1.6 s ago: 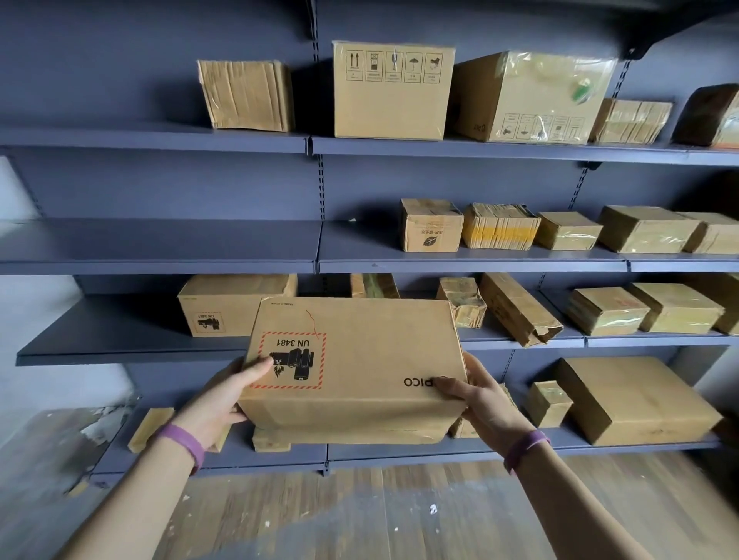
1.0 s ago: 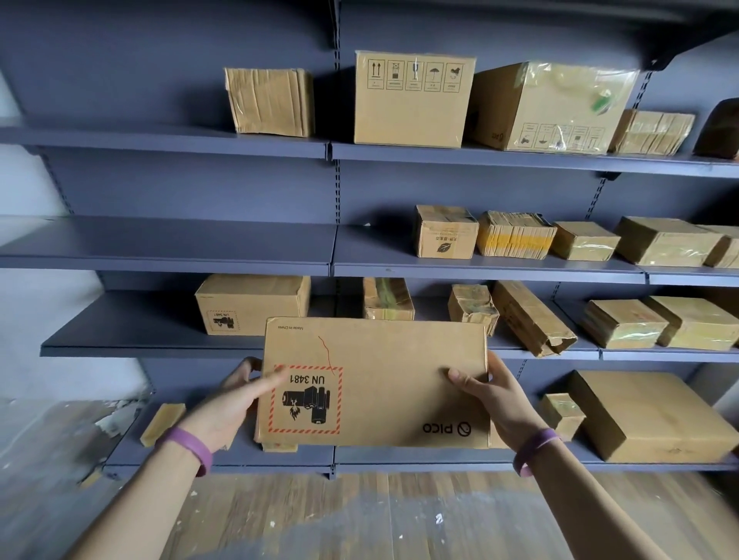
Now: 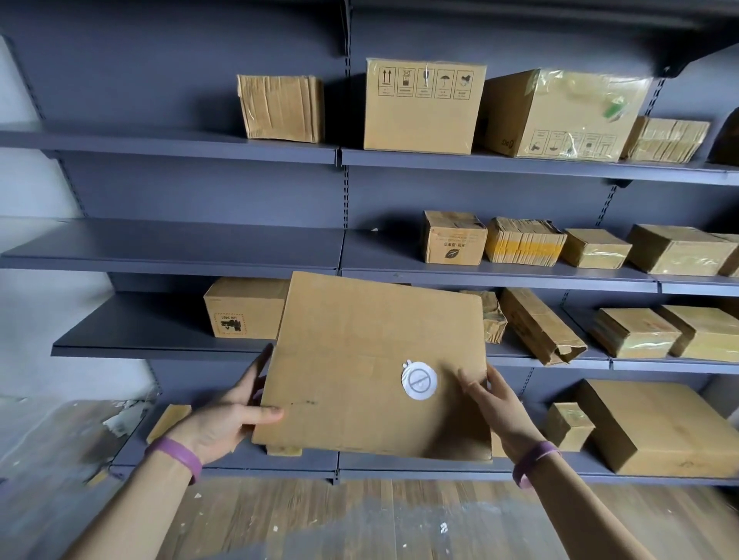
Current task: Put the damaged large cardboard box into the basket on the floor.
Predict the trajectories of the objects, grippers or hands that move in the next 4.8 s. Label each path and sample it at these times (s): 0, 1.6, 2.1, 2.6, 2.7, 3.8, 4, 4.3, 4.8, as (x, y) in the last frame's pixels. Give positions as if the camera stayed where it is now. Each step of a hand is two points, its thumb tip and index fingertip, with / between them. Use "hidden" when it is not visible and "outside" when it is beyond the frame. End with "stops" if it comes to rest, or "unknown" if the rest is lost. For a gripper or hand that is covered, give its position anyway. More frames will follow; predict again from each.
large PICO cardboard box with shipping labels: (376, 365) (359, 321) (365, 349) (357, 350) (361, 356) (372, 339) (362, 348) (357, 340) (355, 330)
left hand: (288, 416)/(279, 352) (244, 361)/(264, 344) (234, 372)/(259, 363) (238, 368)/(270, 354) (251, 365)/(277, 351) (298, 376)/(305, 361) (280, 378)/(299, 368) (279, 353)/(300, 346) (255, 347)/(299, 336)
right hand: (458, 364)/(458, 361) (441, 377)/(454, 365) (452, 382)/(449, 387) (482, 363)/(445, 364) (487, 355)/(450, 353) (435, 389)/(444, 349) (446, 340)/(401, 351) (445, 348)/(405, 345) (435, 344)/(405, 349)

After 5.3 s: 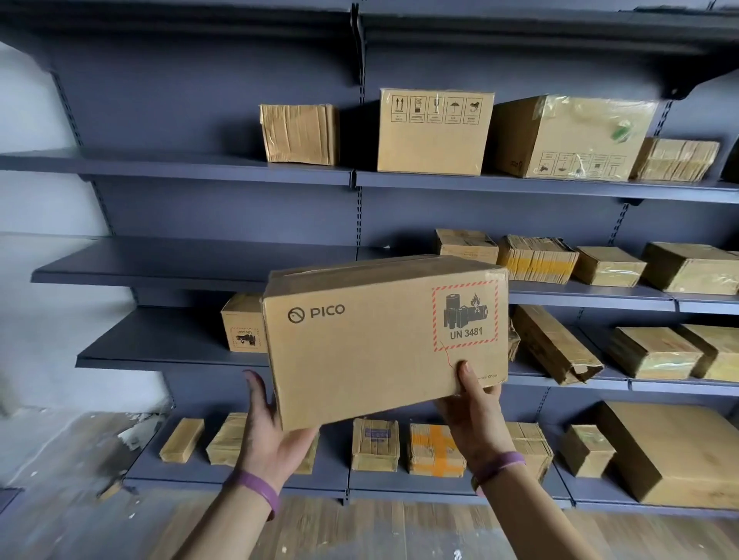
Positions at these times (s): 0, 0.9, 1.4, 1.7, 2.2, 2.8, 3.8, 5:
large PICO cardboard box with shipping labels: (386, 339) (387, 352) (368, 348) (373, 346) (399, 343) (391, 344) (642, 398) outside
left hand: (255, 363)/(307, 351) (286, 379)/(299, 364) (305, 365)/(336, 352) (292, 348)/(325, 347) (283, 321)/(279, 308) (339, 339)/(327, 317) (570, 336)/(562, 336) outside
right hand: (457, 366)/(463, 352) (474, 382)/(455, 363) (445, 375)/(415, 361) unknown

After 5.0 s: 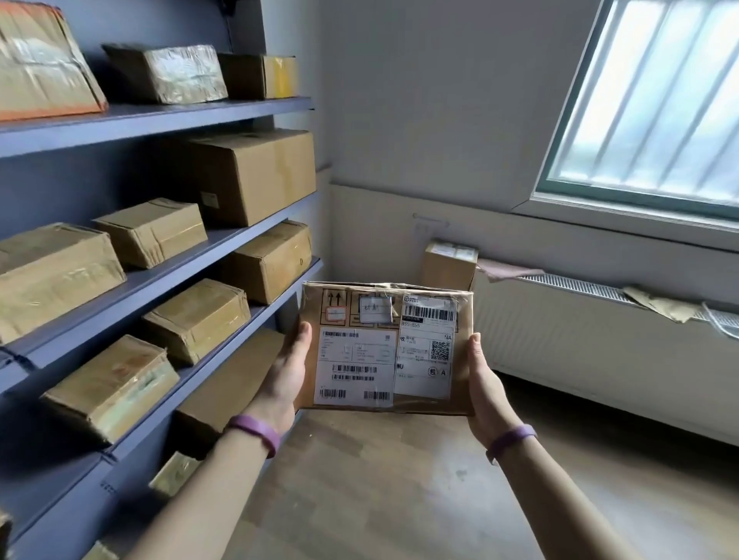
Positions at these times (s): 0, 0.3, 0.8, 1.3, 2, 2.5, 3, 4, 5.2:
large PICO cardboard box with shipping labels: (386, 348) (396, 281) (417, 222) (407, 203) (389, 221) (390, 263) (396, 279) (397, 288) (395, 279)
left hand: (309, 321)/(326, 326) (337, 255)/(349, 268) (377, 207)/(383, 217) (376, 191)/(382, 197) (369, 206)/(371, 216) (375, 245)/(372, 258) (378, 262)/(380, 269) (378, 269)/(378, 274) (383, 260)/(378, 265)
right hand: (469, 332)/(445, 339) (460, 276)/(443, 288) (459, 213)/(444, 233) (441, 200)/(431, 215) (416, 210)/(412, 230) (410, 258)/(412, 265) (402, 273)/(414, 277) (389, 292)/(399, 280) (394, 276)/(403, 274)

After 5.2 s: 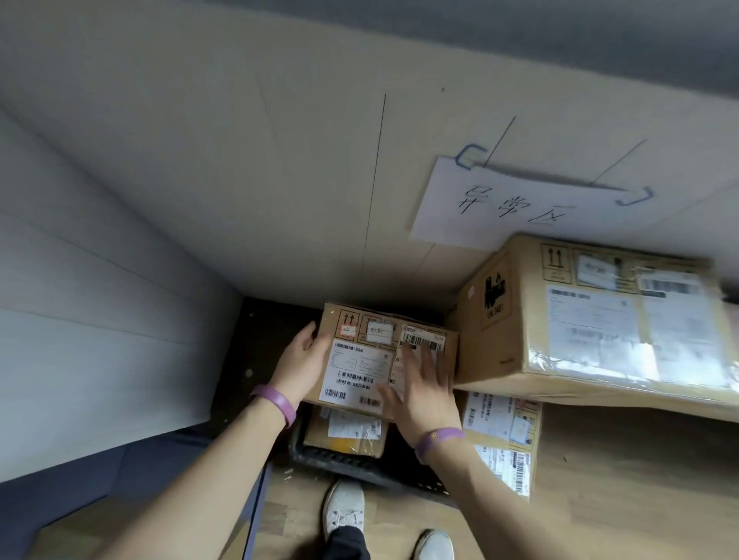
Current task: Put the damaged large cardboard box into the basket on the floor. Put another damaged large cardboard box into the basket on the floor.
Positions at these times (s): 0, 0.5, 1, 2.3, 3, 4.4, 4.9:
large PICO cardboard box with shipping labels: (381, 364) (390, 406) outside hidden hidden hidden hidden
left hand: (333, 327)/(316, 318) (336, 384)/(333, 361) unknown
right hand: (379, 377)/(404, 338) (401, 382)/(425, 335) outside/(444, 443) unknown

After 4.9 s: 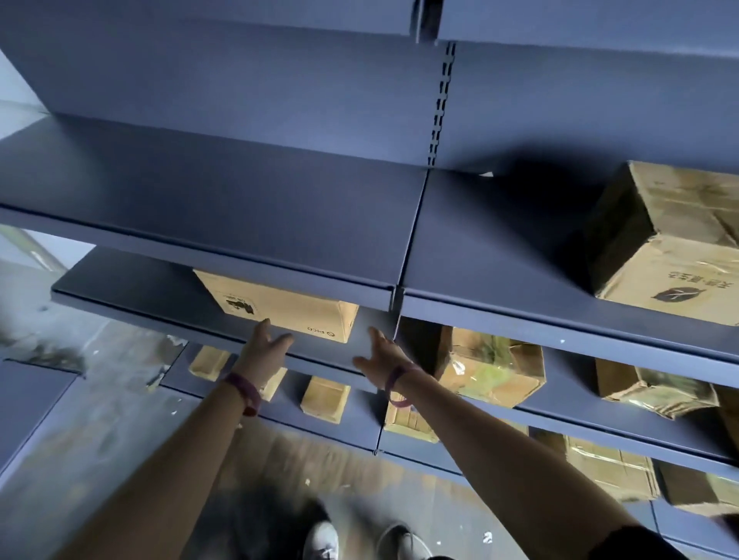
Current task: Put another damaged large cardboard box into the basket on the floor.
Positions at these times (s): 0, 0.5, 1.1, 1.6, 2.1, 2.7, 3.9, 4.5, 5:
large PICO cardboard box: (281, 306) (276, 309) (277, 314) (294, 361) (396, 556) outside outside outside outside
left hand: (291, 334)/(270, 321) (207, 290)/(189, 276) (205, 304)/(209, 284) (197, 358)/(196, 353) (265, 538)/(258, 526) outside outside outside outside
right hand: (354, 356)/(369, 323) (327, 329)/(350, 321) (318, 322)/(329, 315) (359, 394)/(367, 370) outside/(526, 552) outside outside outside unknown

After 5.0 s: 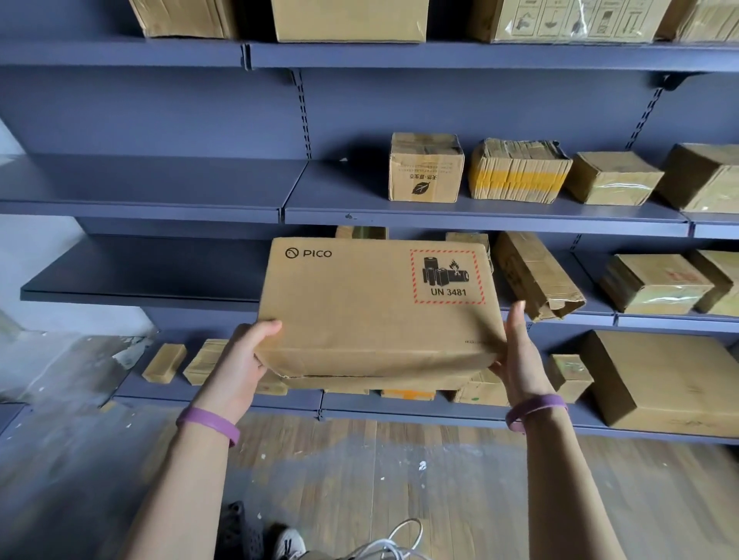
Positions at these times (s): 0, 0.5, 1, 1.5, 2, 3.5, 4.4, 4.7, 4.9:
large PICO cardboard box: (381, 312) (383, 328) (378, 320) (371, 316) (366, 309) (355, 306) (349, 282) (330, 305) (323, 299)
left hand: (284, 321)/(282, 320) (280, 315)/(286, 315) (280, 312)/(289, 319) (271, 367)/(268, 317) (240, 284)/(260, 304) (243, 303)/(259, 294) (285, 324)/(293, 307) (253, 337)/(263, 325) (238, 329)/(264, 315)
right hand: (518, 296)/(475, 308) (471, 326)/(470, 319) (458, 353)/(474, 320) (478, 297)/(463, 292) (448, 351)/(449, 326) (472, 313)/(439, 314) (438, 303)/(406, 310) (429, 298)/(394, 306) (422, 288)/(384, 292)

